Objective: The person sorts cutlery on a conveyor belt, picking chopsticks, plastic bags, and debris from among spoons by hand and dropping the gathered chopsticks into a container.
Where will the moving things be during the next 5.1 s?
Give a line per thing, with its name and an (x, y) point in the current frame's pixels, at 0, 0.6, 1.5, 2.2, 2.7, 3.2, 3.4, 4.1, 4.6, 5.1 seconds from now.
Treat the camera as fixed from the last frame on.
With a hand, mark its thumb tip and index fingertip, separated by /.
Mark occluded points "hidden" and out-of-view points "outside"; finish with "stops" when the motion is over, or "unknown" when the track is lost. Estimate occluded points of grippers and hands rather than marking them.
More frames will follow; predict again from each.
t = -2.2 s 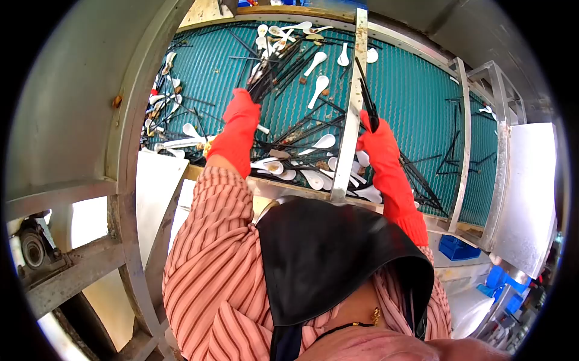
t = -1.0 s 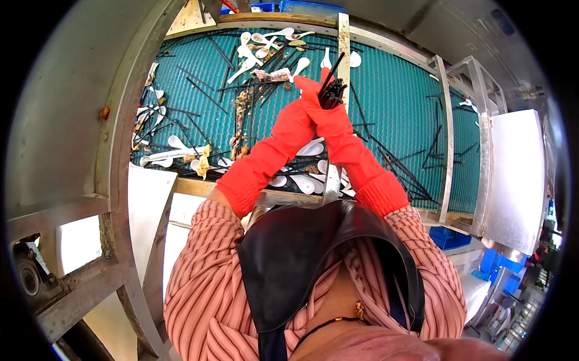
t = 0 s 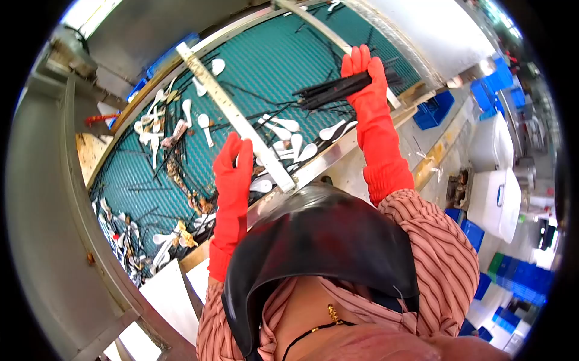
bundle of black chopsticks: (344, 88) (446, 152) (449, 200) (469, 150) (456, 56) (444, 56) (444, 56) hidden hidden hidden
left hand: (248, 147)/(235, 137) (273, 156)/(247, 142) (320, 100)/(305, 78) (313, 148)/(295, 141) (337, 184)/(319, 188) (337, 203)/(318, 213) (335, 180)/(312, 191) (304, 212)/(281, 219) (284, 218)/(264, 226) (253, 187)/(227, 182)
right hand: (376, 65)/(370, 57) (470, 152)/(468, 145) (464, 207)/(463, 207) (485, 161)/(484, 159) (478, 68)/(477, 67) (460, 115)/(459, 109) (458, 117)/(452, 113) (409, 121)/(400, 114) (354, 122)/(338, 91) (319, 101)/(307, 86)

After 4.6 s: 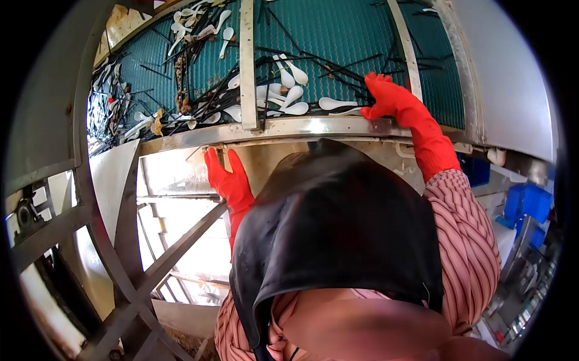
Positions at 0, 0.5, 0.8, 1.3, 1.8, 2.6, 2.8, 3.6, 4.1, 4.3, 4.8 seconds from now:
bundle of black chopsticks: hidden (331, 61) (325, 40) (299, 63) (284, 69) (286, 64) (288, 64) (317, 23) (230, 6) (193, 7) (178, 40)
handful of black chopsticks: hidden (217, 90) (220, 79) (210, 68) (161, 56) (166, 58) (187, 62) (158, 70) (169, 55) (168, 50) hidden
left hand: (231, 152)/(212, 149) (225, 110)/(203, 93) (218, 99)/(205, 79) (209, 87)/(202, 85) (179, 56)/(187, 51) (184, 66)/(192, 62) (203, 76)/(210, 74) (172, 67)/(182, 60) (181, 56)/(196, 59) (179, 47)/(193, 38) (200, 61)/(206, 47)
right hand: (366, 112)/(371, 75) (346, 73)/(343, 52) (335, 57)/(343, 47) (313, 78)/(320, 73) (297, 77)/(299, 65) (296, 69)/(300, 72) (298, 69)/(302, 74) (302, 37)/(299, 33) (222, 36)/(220, 21) (180, 45)/(179, 32) (146, 61)/(160, 48)

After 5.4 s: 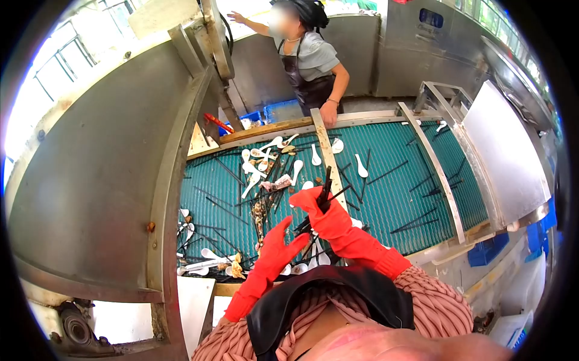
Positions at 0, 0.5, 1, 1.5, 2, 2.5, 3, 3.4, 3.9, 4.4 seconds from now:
bundle of black chopsticks: (321, 200) (297, 213) (310, 151) (310, 149) (320, 152) (305, 153) stops
left hand: (305, 239)/(287, 218) (224, 228)/(207, 227) (177, 245)/(165, 254) (160, 246)/(155, 260) (144, 242)/(148, 253) (160, 215)/(171, 216) (240, 192)/(233, 179) (280, 210)/(273, 198) (255, 194)/(247, 186) (249, 164)/(248, 153)
right hand: (304, 203)/(300, 199) (294, 220)/(288, 216) (304, 160)/(307, 158) (301, 156)/(305, 151) (313, 158)/(309, 144) (307, 159)/(304, 145) (305, 160)/(311, 157) stops

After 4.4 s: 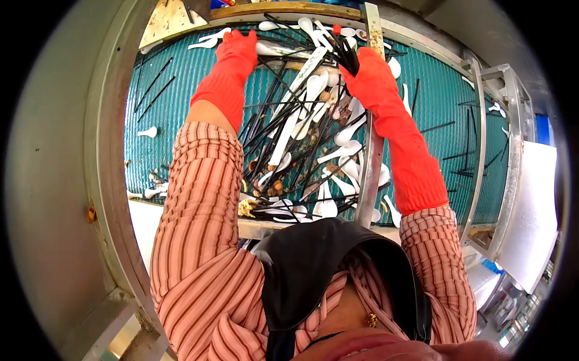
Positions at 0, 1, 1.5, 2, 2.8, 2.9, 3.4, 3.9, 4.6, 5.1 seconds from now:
bundle of black chopsticks: (346, 56) (373, 87) hidden hidden hidden hidden hidden hidden hidden hidden
clear plastic bag with food scraps: (270, 49) (226, 121) (310, 141) (278, 145) (250, 181) (275, 191) (289, 210) (287, 197) (285, 201) (296, 207)
left hand: (250, 51)/(251, 36) (181, 174)/(184, 162) (275, 188)/(260, 169) (229, 176)/(235, 170) (217, 178)/(242, 174) (241, 178)/(268, 182) (288, 184)/(294, 193) (302, 189)/(297, 190) (299, 198)/(301, 190) (292, 192)/(300, 190)
right hand: (344, 69)/(349, 66) (337, 88)/(318, 105) (368, 106)/(335, 98) (384, 122)/(389, 101) (382, 124)/(331, 108) (415, 113)/(339, 98) (367, 152)/(289, 165) (364, 133)/(333, 146) (365, 142)/(333, 160) (301, 206)/(309, 209)

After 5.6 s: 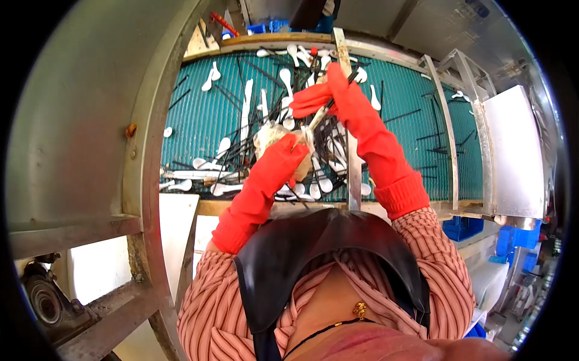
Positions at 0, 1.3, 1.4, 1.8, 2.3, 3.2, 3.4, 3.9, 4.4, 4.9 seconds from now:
clear plastic bag with food scraps: (282, 146) (227, 95) (257, 103) (316, 127) (308, 133) (410, 138) (416, 151) (407, 147) (439, 112) outside
white printed chopstick wrapper: (246, 109) (246, 109) (246, 109) (246, 109) (246, 109) (246, 109) (246, 109) (246, 109) (245, 69) (257, 46)
left hand: (304, 146)/(304, 151) (217, 99)/(217, 95) (246, 102)/(248, 100) (282, 128)/(288, 127) (269, 81)/(292, 88) (248, 130)/(231, 125) (248, 131)/(232, 129) (253, 132)/(237, 133) (246, 134)/(231, 125) (238, 130)/(224, 118)
right hand: (321, 72)/(303, 97) (285, 120)/(293, 74) (269, 133)/(275, 80) (318, 119)/(313, 109) (312, 139)/(307, 121) (421, 131)/(415, 122) (429, 147)/(422, 138) (416, 138)/(414, 131) (447, 109)/(442, 102) outside

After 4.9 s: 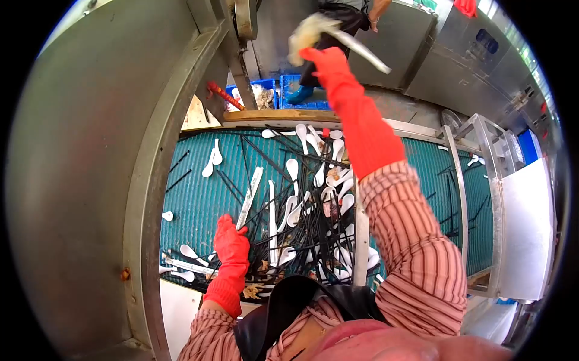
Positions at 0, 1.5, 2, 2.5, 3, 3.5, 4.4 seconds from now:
white printed chopstick wrapper: (249, 197) (218, 254) (346, 290) (343, 297) (318, 314) (306, 296) (273, 229)
left hand: (241, 227)/(226, 215) (242, 244)/(251, 249) (317, 273)/(322, 280) (309, 278)/(321, 291) (304, 277)/(319, 285) (302, 271)/(311, 281) (279, 223)/(271, 225)
right hand: (306, 50)/(312, 58) (341, 251)/(327, 243) (360, 228)/(327, 231) (340, 236)/(329, 254) (315, 251)/(328, 269) (334, 225)/(312, 214) (347, 218)/(331, 233)

